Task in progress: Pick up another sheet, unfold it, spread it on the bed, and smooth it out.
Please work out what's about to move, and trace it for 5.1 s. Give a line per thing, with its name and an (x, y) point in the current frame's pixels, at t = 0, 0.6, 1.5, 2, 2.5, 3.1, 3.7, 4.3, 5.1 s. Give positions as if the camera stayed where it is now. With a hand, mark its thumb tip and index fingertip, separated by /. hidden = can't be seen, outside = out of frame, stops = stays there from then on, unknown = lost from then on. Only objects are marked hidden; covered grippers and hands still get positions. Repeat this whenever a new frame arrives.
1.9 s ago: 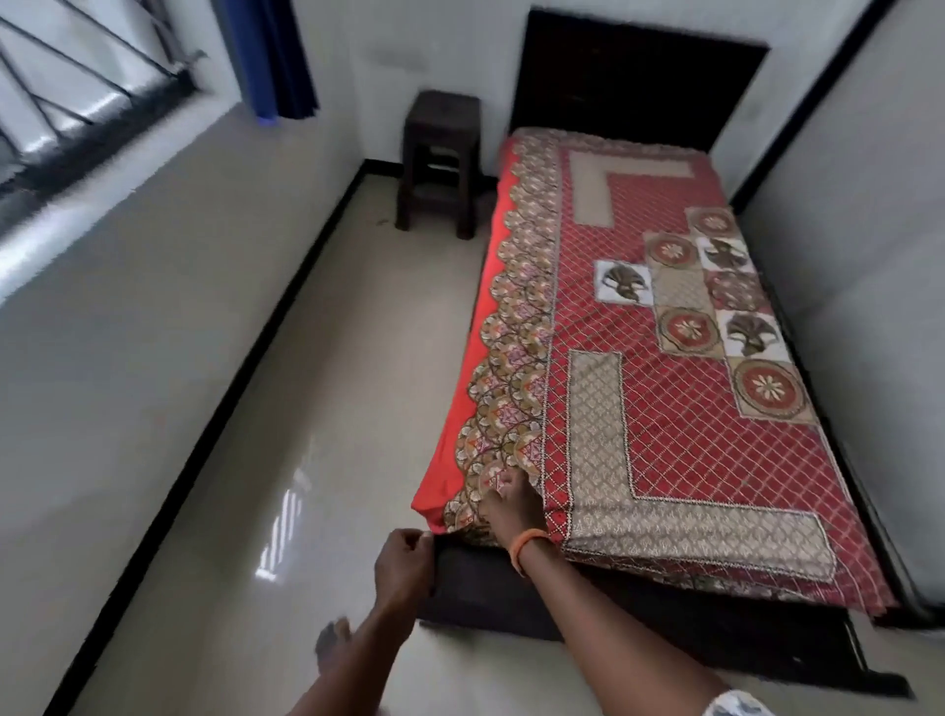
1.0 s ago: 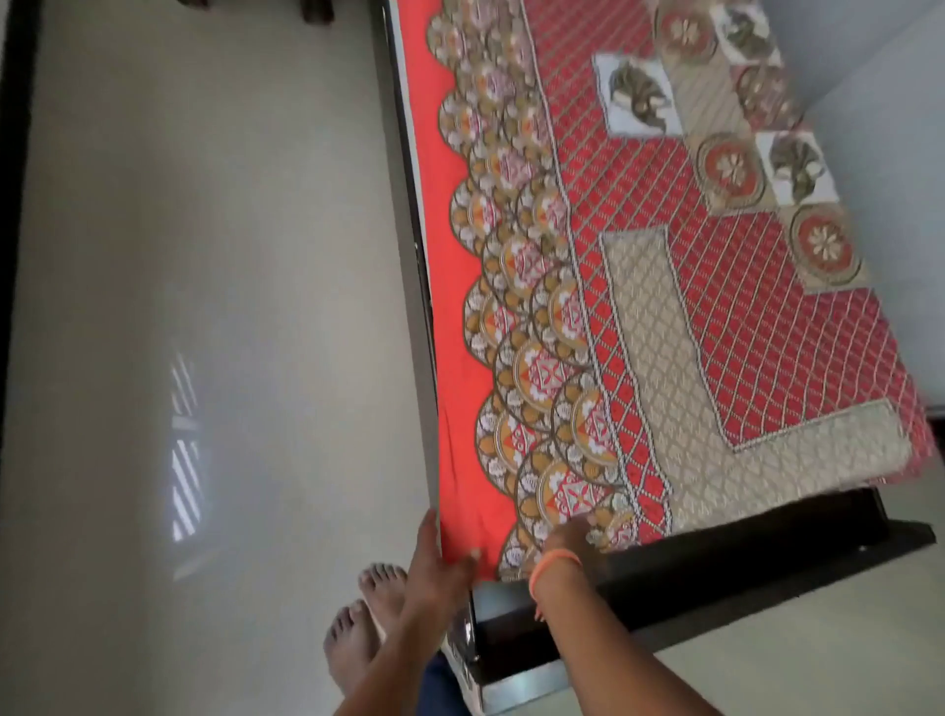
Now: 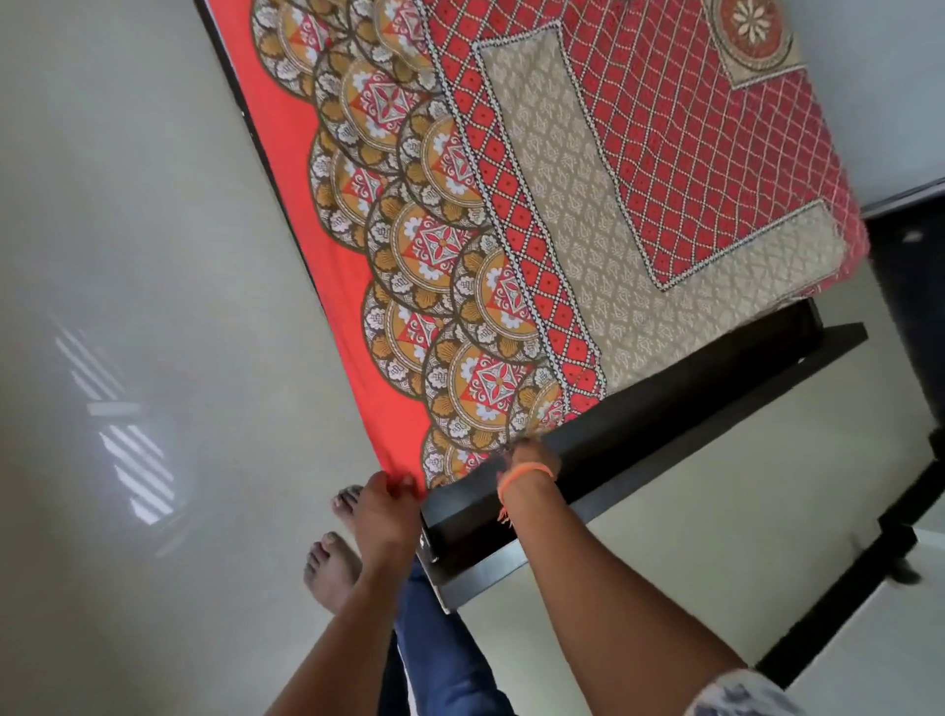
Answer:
red patterned bedsheet: (539, 199) (555, 176) (628, 218) (605, 219) (672, 220) (685, 221) (670, 228) (644, 245) (601, 251)
left hand: (401, 478)/(403, 495) (581, 477)/(590, 474) (667, 370)/(676, 370) (721, 375)/(732, 375) (761, 322)/(762, 318) (772, 343)/(750, 319) (753, 355)/(734, 328) (687, 378)/(657, 369) (641, 408)/(615, 377)
right hand: (524, 443)/(512, 439) (653, 416)/(640, 411) (719, 334)/(726, 339) (776, 314)/(759, 312) (794, 296)/(800, 305) (764, 333)/(750, 314) (757, 339)/(740, 324) (698, 373)/(678, 354) (646, 408)/(624, 382)

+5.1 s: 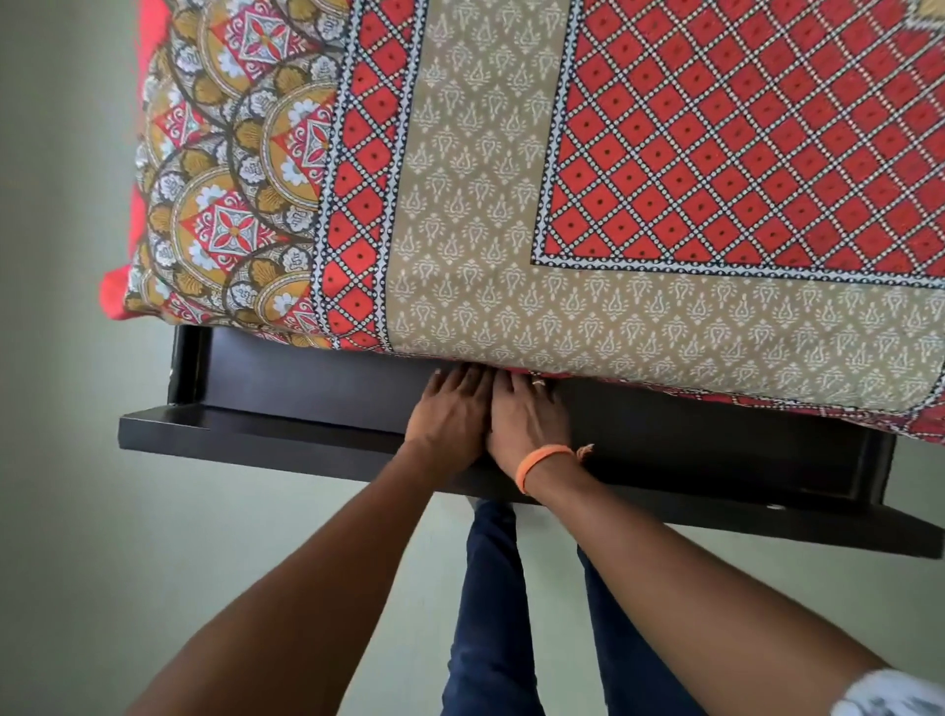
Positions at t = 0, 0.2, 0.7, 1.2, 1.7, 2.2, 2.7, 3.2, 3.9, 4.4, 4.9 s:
red patterned bedsheet: (539, 185) (529, 189) (543, 173) (515, 175) (533, 148) (534, 149) (557, 153) (597, 169) (604, 183) (599, 186) (606, 170)
left hand: (491, 412)/(491, 362) (481, 402)/(486, 352) (382, 403)/(374, 373) (334, 378)/(309, 320) (304, 375)/(304, 362) (545, 407)/(549, 355) (811, 409)/(814, 301) outside outside outside outside
right hand: (495, 415)/(498, 374) (490, 401)/(497, 373) (402, 403)/(393, 378) (326, 410)/(326, 334) (314, 405)/(317, 376) (592, 420)/(578, 351) (842, 378)/(923, 321) (928, 429)/outside (884, 415)/(883, 415) (851, 389)/(894, 385) (873, 396)/(882, 405)

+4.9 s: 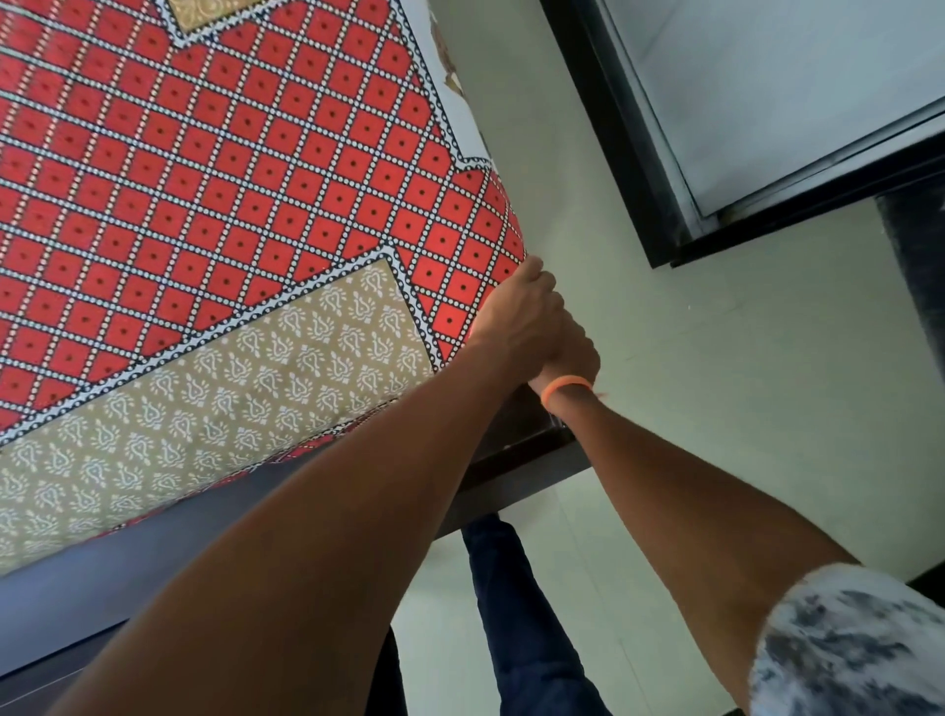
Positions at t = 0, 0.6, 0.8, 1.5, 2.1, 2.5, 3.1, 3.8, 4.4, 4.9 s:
red patterned bedsheet: (236, 236) (240, 243) (171, 204) (171, 204) (171, 204) (171, 204) (171, 204) (171, 204) (81, 226) outside
left hand: (545, 344)/(543, 316) (547, 328)/(561, 296) (382, 314)/(362, 275) (35, 684)/(34, 632) outside outside outside outside outside outside
right hand: (520, 330)/(535, 332) (527, 395)/(558, 353) (584, 339)/(603, 315) (113, 520)/(109, 447) outside outside outside outside outside outside

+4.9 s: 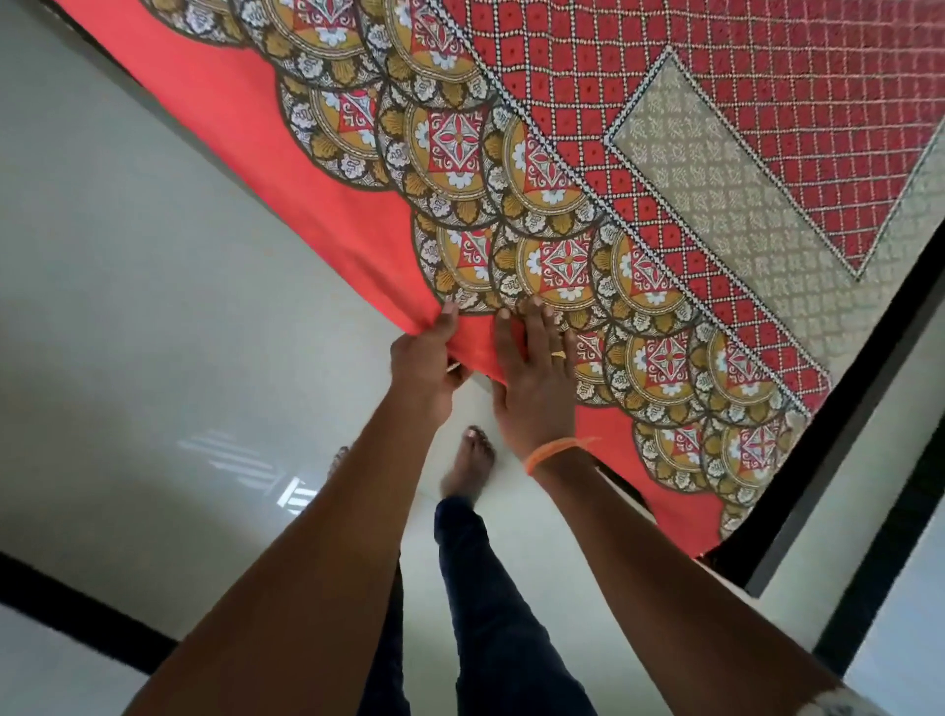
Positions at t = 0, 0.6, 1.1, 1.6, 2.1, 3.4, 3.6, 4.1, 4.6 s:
red patterned bedsheet: (605, 199) (594, 219) (608, 236) (667, 265) (698, 221) (436, 1) outside outside outside
left hand: (457, 309)/(454, 318) (566, 386)/(575, 336) (621, 489)/(642, 458) (664, 512)/(728, 479) (690, 361)/(695, 321) (323, 202)/(324, 228) (259, 250)/(274, 268) (168, 11)/(180, 66) outside
right hand: (490, 372)/(505, 315) (632, 385)/(661, 359) (713, 505)/(732, 525) (741, 470)/(766, 464) (767, 399)/(796, 391) (384, 165)/(449, 123) (302, 211)/(328, 148) outside outside

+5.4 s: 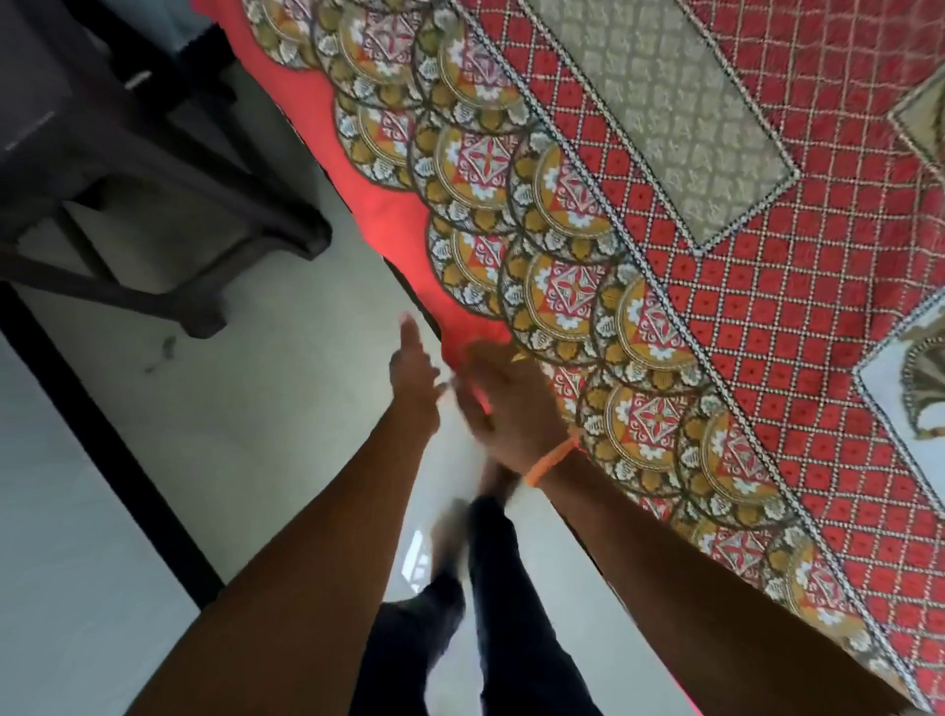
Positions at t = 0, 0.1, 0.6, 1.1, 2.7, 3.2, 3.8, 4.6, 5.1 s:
red patterned bedsheet: (664, 281) (657, 262) (588, 183) (500, 97) outside outside (752, 276) stops
left hand: (415, 306)/(440, 333) (428, 258)/(434, 296) (373, 301)/(388, 330) (332, 212)/(368, 239) outside/(189, 7) outside (321, 132)/(333, 74) outside unknown
right hand: (475, 365)/(474, 344) (525, 296)/(546, 267) (400, 365)/(401, 353) (363, 171)/(400, 113) outside outside (348, 139)/(392, 89) (249, 275)/(207, 319) unknown

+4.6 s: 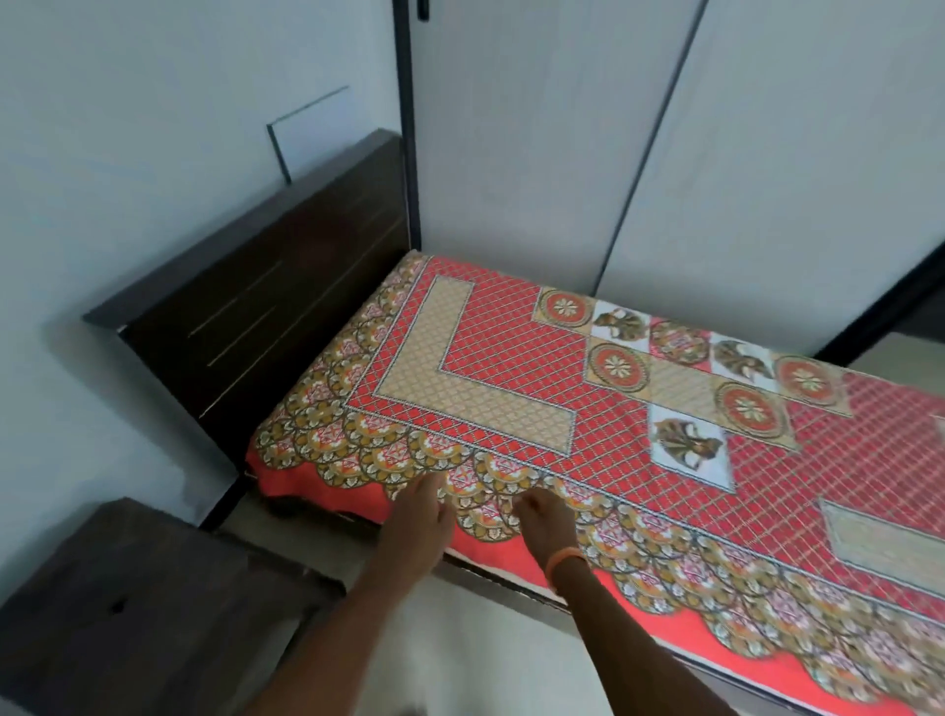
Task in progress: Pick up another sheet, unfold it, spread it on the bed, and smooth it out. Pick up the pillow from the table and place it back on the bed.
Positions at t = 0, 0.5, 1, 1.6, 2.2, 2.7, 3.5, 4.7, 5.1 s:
white pillow with orange tag: hidden hidden hidden hidden hidden hidden hidden (822, 683) (517, 508)
left hand: (453, 496)/(449, 474) (565, 532)/(561, 506) outside outside unknown
right hand: (520, 503)/(516, 517) (660, 554)/(656, 553) outside outside unknown

